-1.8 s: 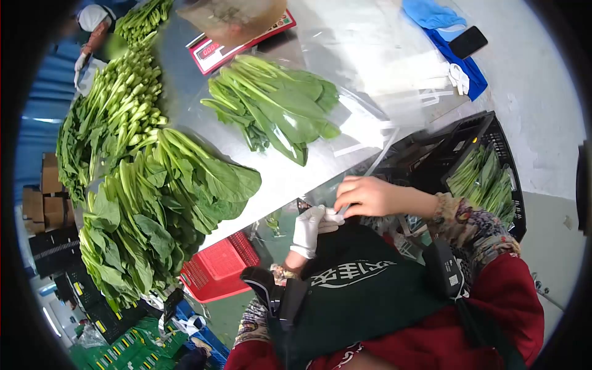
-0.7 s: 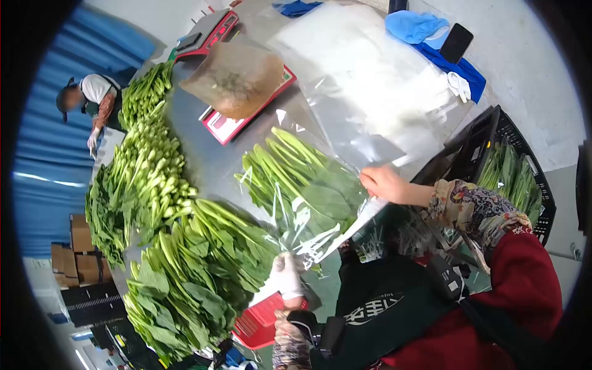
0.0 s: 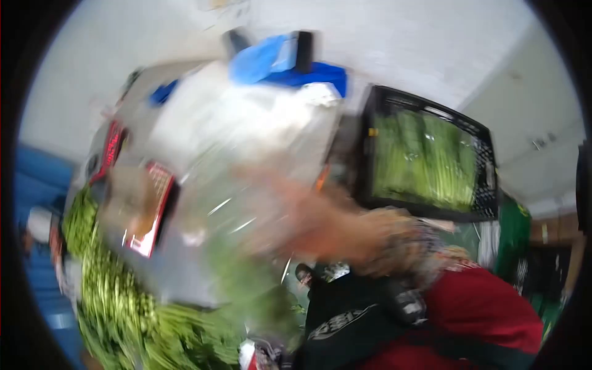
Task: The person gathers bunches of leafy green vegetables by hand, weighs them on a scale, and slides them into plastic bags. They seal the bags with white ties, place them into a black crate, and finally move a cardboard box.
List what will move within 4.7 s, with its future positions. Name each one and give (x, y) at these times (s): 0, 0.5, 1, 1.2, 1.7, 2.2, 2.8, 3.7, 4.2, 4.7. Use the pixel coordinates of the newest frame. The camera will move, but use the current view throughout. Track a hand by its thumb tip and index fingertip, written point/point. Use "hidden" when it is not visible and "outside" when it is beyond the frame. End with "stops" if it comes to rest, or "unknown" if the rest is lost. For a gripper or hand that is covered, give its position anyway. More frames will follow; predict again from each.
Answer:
clear bag of leafy greens: (242, 254) (416, 153) stops
curved brown plastic sheet: (130, 203) (130, 203) (130, 203) (130, 203) (130, 203) (130, 203) (127, 205) (201, 253) (288, 200) (265, 174)
bunch of leafy greens: (197, 329) (197, 329) (185, 333) (173, 338) (153, 297) (109, 203) (117, 211) (192, 258) (299, 205) (251, 171)
clear plastic bag: hidden hidden hidden hidden hidden hidden hidden hidden (224, 178) (204, 169)
small round-leafed green stalk: hidden hidden hidden hidden hidden hidden hidden (176, 245) (179, 212) (179, 212)
left hand: (281, 279)/(271, 261) (258, 225)/(244, 215) (183, 349)/(177, 353) (187, 345)/(180, 350) (189, 306)/(160, 303) (110, 196)/(105, 204) (107, 225)/(120, 225) (186, 287)/(193, 285) (222, 199)/(223, 199) (205, 175)/(202, 170)
right hand: (262, 178)/(252, 202) (433, 108)/(426, 106) (172, 324)/(182, 327) (179, 335)/(184, 338) (165, 281)/(161, 279) (94, 199)/(98, 192) (113, 178)/(117, 165) (245, 269)/(214, 255) (370, 227)/(343, 204) (296, 196)/(281, 169)

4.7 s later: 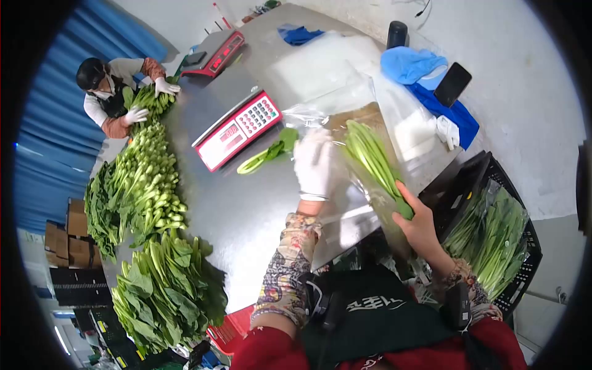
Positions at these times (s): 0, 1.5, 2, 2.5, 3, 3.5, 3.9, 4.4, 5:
curved brown plastic sheet: (377, 176) (419, 216) (400, 201) (372, 157) (254, 210) (251, 214) (210, 232) (124, 156) (219, 84)
bunch of leafy greens: (377, 171) (424, 216) (405, 202) (377, 166) (251, 217) (268, 230) (153, 255) (182, 239) (232, 217)
clear plastic bag: (333, 139) (347, 165) (349, 153) (347, 157) (269, 224) (274, 234) (152, 258) (178, 236) (243, 222)
left hand: (331, 145)/(331, 139) (332, 146)/(329, 147) (356, 154)/(353, 156) (400, 252)/(406, 229) (309, 251)/(313, 244) (291, 262)/(294, 248) (185, 283)/(152, 243) (168, 238)/(143, 213) (268, 285)/(269, 261)
right hand: (397, 216)/(400, 186) (442, 239)/(442, 207) (432, 243)/(429, 212) (404, 222)/(405, 194) (277, 237)/(271, 211) (333, 252)/(325, 238) (156, 280)/(121, 258) unknown

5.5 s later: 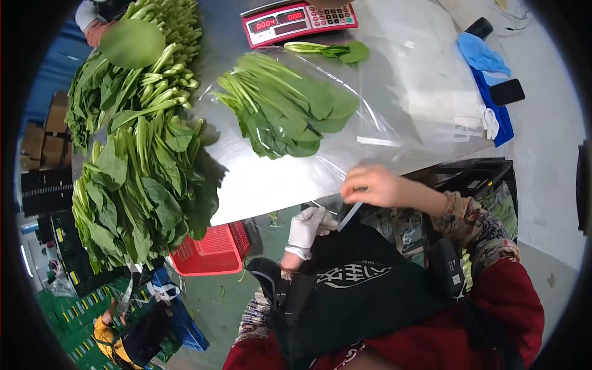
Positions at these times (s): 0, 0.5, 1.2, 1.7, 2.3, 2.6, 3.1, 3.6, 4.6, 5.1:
bunch of leafy greens: (282, 106) (285, 115) (278, 120) (268, 125) (532, 215) (487, 227) (492, 232) (481, 213) hidden hidden
clear plastic bag: (294, 125) (301, 135) (282, 132) (276, 140) (532, 215) (489, 226) (492, 231) (481, 213) hidden hidden
bunch of thick-stemmed leafy greens: hidden hidden hidden hidden hidden hidden hidden (95, 223) (80, 231) (67, 221)
thin white sealing strip: (352, 213) (376, 196) hidden hidden hidden hidden hidden hidden hidden hidden
left hand: (321, 207)/(329, 215) (302, 220)/(308, 229) (259, 205)/(262, 198) (244, 181)/(241, 159) (497, 197)/(500, 188) (478, 207)/(472, 202) (469, 200)/(466, 190) (269, 133)/(253, 114) (75, 217)/(70, 228) (86, 217)/(76, 218)
right hand: (350, 202)/(349, 196) (365, 239)/(367, 232) (355, 156)/(351, 152) (314, 137)/(306, 142) (549, 248)/(551, 243) (492, 250)/(497, 256) (511, 236)/(521, 231) (491, 175)/(491, 170) (78, 201)/(89, 201) (79, 209)/(86, 195)

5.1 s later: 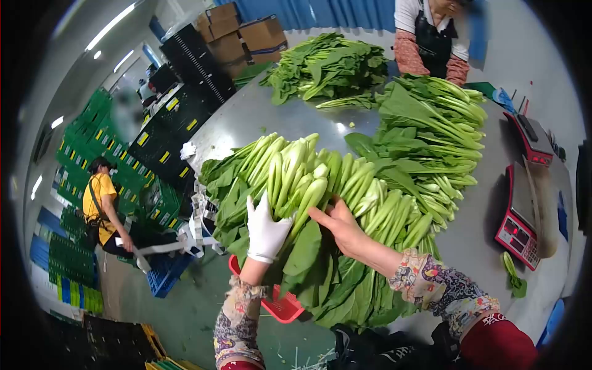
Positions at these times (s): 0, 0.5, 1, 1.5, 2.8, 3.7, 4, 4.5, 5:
curved brown plastic sheet: (542, 208) (542, 208) (542, 208) (542, 208) (535, 208) (534, 214) (530, 218) (500, 264) (476, 284)
bunch of thick-stemmed leafy greens: (296, 208) (546, 285) (488, 320) (517, 308) (549, 219) (546, 223) (542, 222) (519, 293) (491, 303)
leafy green stalk: hidden hidden hidden hidden hidden (445, 219) (431, 224) stops
left hand: (294, 211)/(275, 189) (501, 314)/(509, 280) (472, 305)/(468, 291) (497, 311)/(495, 295) (535, 193)/(527, 204) (478, 219)/(473, 217) (499, 240)/(493, 219) (504, 288)/(496, 288) (467, 318)/(461, 319)
right hand: (312, 208)/(317, 193) (505, 329)/(528, 278) (486, 309)/(488, 304) (504, 316)/(510, 292) (561, 207)/(558, 211) (557, 222)/(555, 223) (552, 226)/(554, 224) (520, 301)/(525, 286) (478, 341)/(495, 316)

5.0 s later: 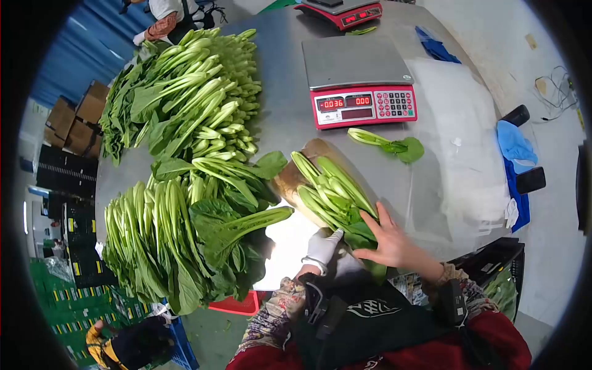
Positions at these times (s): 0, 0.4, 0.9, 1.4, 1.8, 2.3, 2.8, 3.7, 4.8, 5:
curved brown plastic sheet: (319, 190) (328, 188) (331, 198) (338, 192) (323, 195) (377, 204) (486, 270) (478, 255) (515, 153) (433, 219)
bunch of thick-stemmed leafy greens: (340, 203) (352, 212) (352, 211) (353, 208) (338, 214) (391, 200) (491, 269) (482, 257) (533, 172) (453, 234)
clear plastic bag: hidden hidden hidden hidden hidden hidden (449, 203) (478, 201) (517, 170) (455, 235)
loose green leaf: hidden hidden hidden hidden (285, 209) (286, 146) stops
left hand: (339, 228)/(338, 231) (320, 188)/(314, 185) (334, 178)/(318, 176) (231, 177)/(220, 178) (317, 227)/(332, 238) (266, 187)/(266, 191) (431, 231)/(434, 227) (478, 212)/(478, 208) (464, 223)/(454, 190) (440, 250)/(448, 228)
right hand: (359, 253)/(368, 211) (376, 210)/(383, 196) (382, 202)/(378, 193) (387, 189)/(387, 178) (350, 227)/(352, 194) (405, 253)/(404, 220) (481, 321)/(495, 299) (470, 305)/(485, 285) (520, 240)/(537, 222) (469, 274)/(477, 243)

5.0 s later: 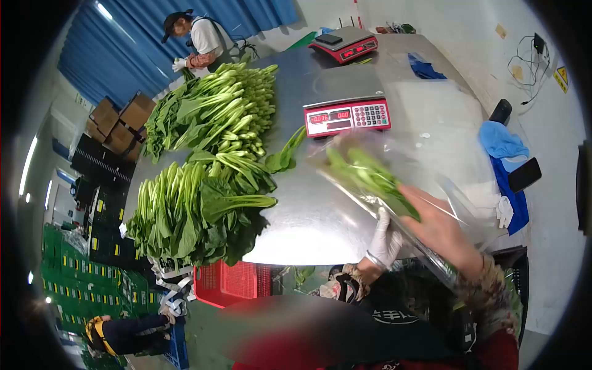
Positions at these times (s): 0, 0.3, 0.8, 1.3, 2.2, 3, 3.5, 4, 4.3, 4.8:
curved brown plastic sheet: (370, 180) (367, 182) (325, 76) (345, 77) (347, 95) stops
bunch of thick-stemmed leafy greens: (372, 178) (355, 184) (300, 182) (315, 190) (325, 202) (319, 196) (342, 175) (525, 299) (491, 323) (483, 309)
clear plastic bag: (388, 190) (346, 189) (313, 154) (321, 203) (336, 221) (322, 205) (337, 184) (525, 299) (491, 323) (483, 309)
left hand: (378, 206)/(397, 197) (326, 197)/(358, 183) (291, 196)/(277, 170) (301, 227)/(314, 213) (323, 280)/(331, 288) (286, 239)/(291, 244) (332, 220)/(327, 207) (488, 301)/(491, 296) (483, 306)/(491, 289) (285, 212)/(287, 194)
right hand: (406, 225)/(404, 189) (364, 236)/(350, 184) (323, 32)/(323, 11) (360, 112)/(353, 99) (345, 304)/(345, 301) (366, 206)/(367, 208) (356, 168)/(355, 181) unknown

